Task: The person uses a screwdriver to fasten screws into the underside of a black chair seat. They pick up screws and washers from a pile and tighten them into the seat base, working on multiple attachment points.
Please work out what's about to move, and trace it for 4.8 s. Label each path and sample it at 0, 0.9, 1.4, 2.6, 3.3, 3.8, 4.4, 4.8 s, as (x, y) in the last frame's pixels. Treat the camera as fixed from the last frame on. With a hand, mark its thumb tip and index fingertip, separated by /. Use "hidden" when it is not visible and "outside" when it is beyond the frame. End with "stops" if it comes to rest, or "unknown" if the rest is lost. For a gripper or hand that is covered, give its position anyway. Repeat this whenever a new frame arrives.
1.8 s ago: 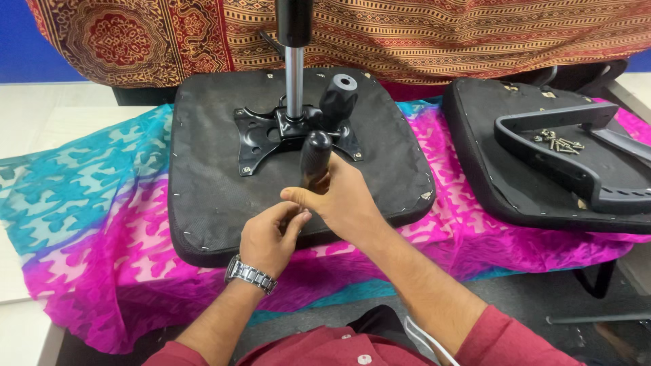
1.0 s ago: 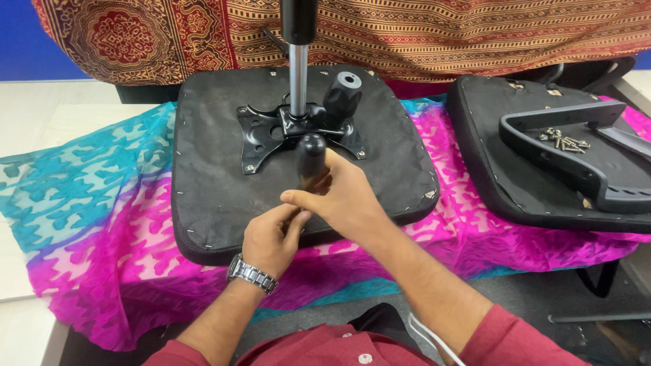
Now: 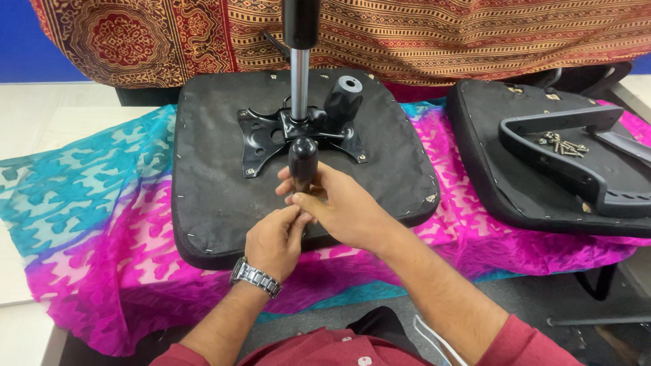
black-handled screwdriver: (302, 171) (331, 174) (310, 165) (303, 166) (379, 168) (408, 213) (458, 186) (470, 174)
left hand: (307, 215)/(305, 216) (311, 215)/(307, 211) (306, 213)/(305, 215) (305, 214)/(307, 215) (302, 220)/(306, 210) (298, 214)/(312, 198) (417, 217)/(422, 214) (436, 192)/(440, 190)
right hand: (293, 200)/(285, 180) (290, 191)/(312, 183) (291, 197)/(293, 177) (287, 197)/(286, 180) (356, 159)/(355, 169) (393, 210)/(390, 206) (441, 190)/(434, 191) (456, 179)/(447, 182)

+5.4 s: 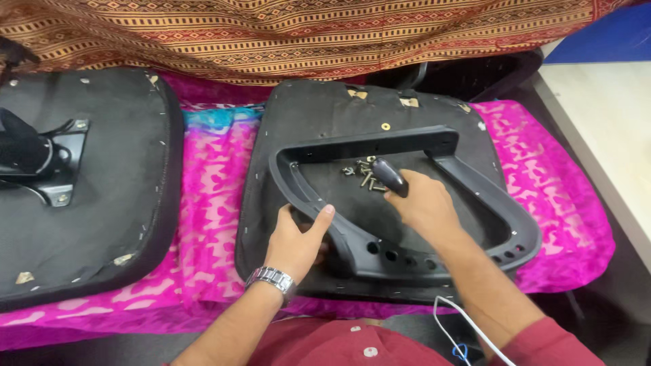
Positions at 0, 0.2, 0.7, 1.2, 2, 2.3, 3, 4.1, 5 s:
black-handled screwdriver: (393, 180) (389, 184) (378, 178) (429, 162) (378, 167) (353, 183) (433, 219) (437, 268) (495, 229)
black plastic loop armrest: (397, 203) (407, 204) (379, 177) (333, 151) (273, 160) (254, 163) (268, 179) stops
silver screw: hidden hidden hidden (411, 156) (359, 159) (334, 178) (403, 218) hidden (425, 283)
left hand: (332, 212)/(301, 210) (343, 215)/(312, 207) (314, 198)/(295, 188) (283, 192)/(267, 191) (238, 197)/(216, 199) (232, 194)/(202, 205) (355, 247)/(351, 249) (423, 290)/(422, 281) (428, 289)/(423, 283)
right hand: (387, 197)/(393, 192) (387, 198)/(393, 187) (376, 192)/(386, 186) (412, 160)/(420, 154) (360, 165)/(361, 165) (335, 181)/(334, 180) (411, 223)/(406, 219) (429, 282)/(429, 286) (481, 233)/(474, 225)

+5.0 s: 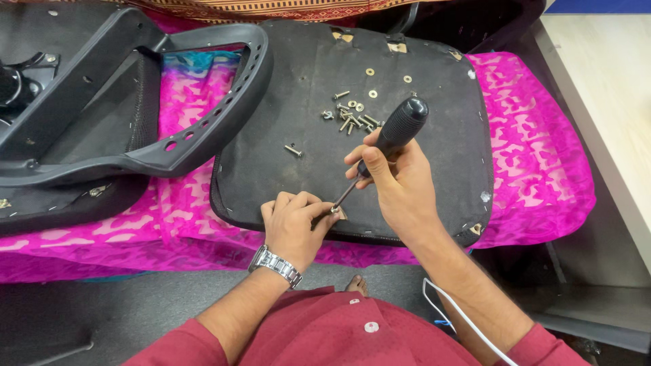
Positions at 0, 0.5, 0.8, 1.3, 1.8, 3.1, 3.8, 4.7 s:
black-handled screwdriver: (387, 143) (376, 149) (366, 154) (363, 155) (356, 155) (341, 165) (350, 160) (358, 166)
right hand: (367, 149)/(368, 141) (353, 162)/(355, 145) (341, 179)/(346, 134) (344, 178)/(342, 150) (338, 184)/(344, 156) (333, 197)/(322, 172) (343, 198)/(329, 172) (338, 197)/(338, 182)

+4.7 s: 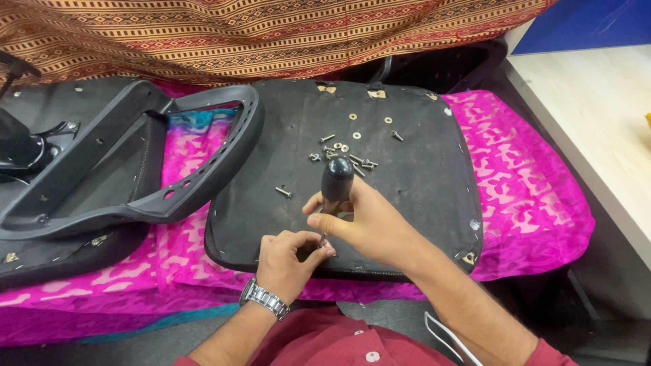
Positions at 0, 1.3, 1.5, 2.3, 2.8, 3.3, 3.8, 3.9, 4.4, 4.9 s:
black-handled screwdriver: (334, 190) (324, 194) (325, 193) (330, 188) (328, 188) (318, 193) (298, 191) (301, 190) (324, 188) (322, 191)
right hand: (315, 221)/(317, 207) (310, 224)/(310, 201) (310, 223)/(313, 203) (311, 216)/(318, 197) (314, 219)/(307, 201) (301, 224)/(313, 199) (308, 224)/(302, 208) (304, 221)/(302, 198) (306, 219)/(314, 201) (305, 224)/(298, 210)

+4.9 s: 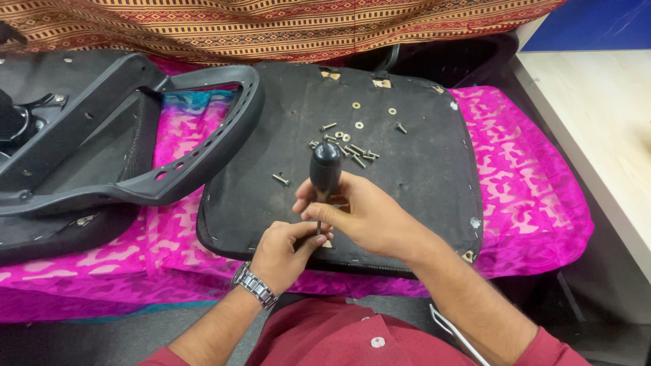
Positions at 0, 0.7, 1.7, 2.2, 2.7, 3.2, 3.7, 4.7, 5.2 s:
black-handled screwdriver: (324, 179) (331, 177) (318, 182) (307, 180) (327, 182) (332, 181) (338, 186) (325, 186) (335, 183)
right hand: (306, 211)/(299, 197) (312, 209)/(314, 193) (309, 218)/(311, 189) (309, 218)/(300, 190) (311, 215)/(314, 194) (317, 216)/(308, 194) (315, 218)/(322, 201) (316, 217)/(315, 194) (316, 216)/(312, 195)

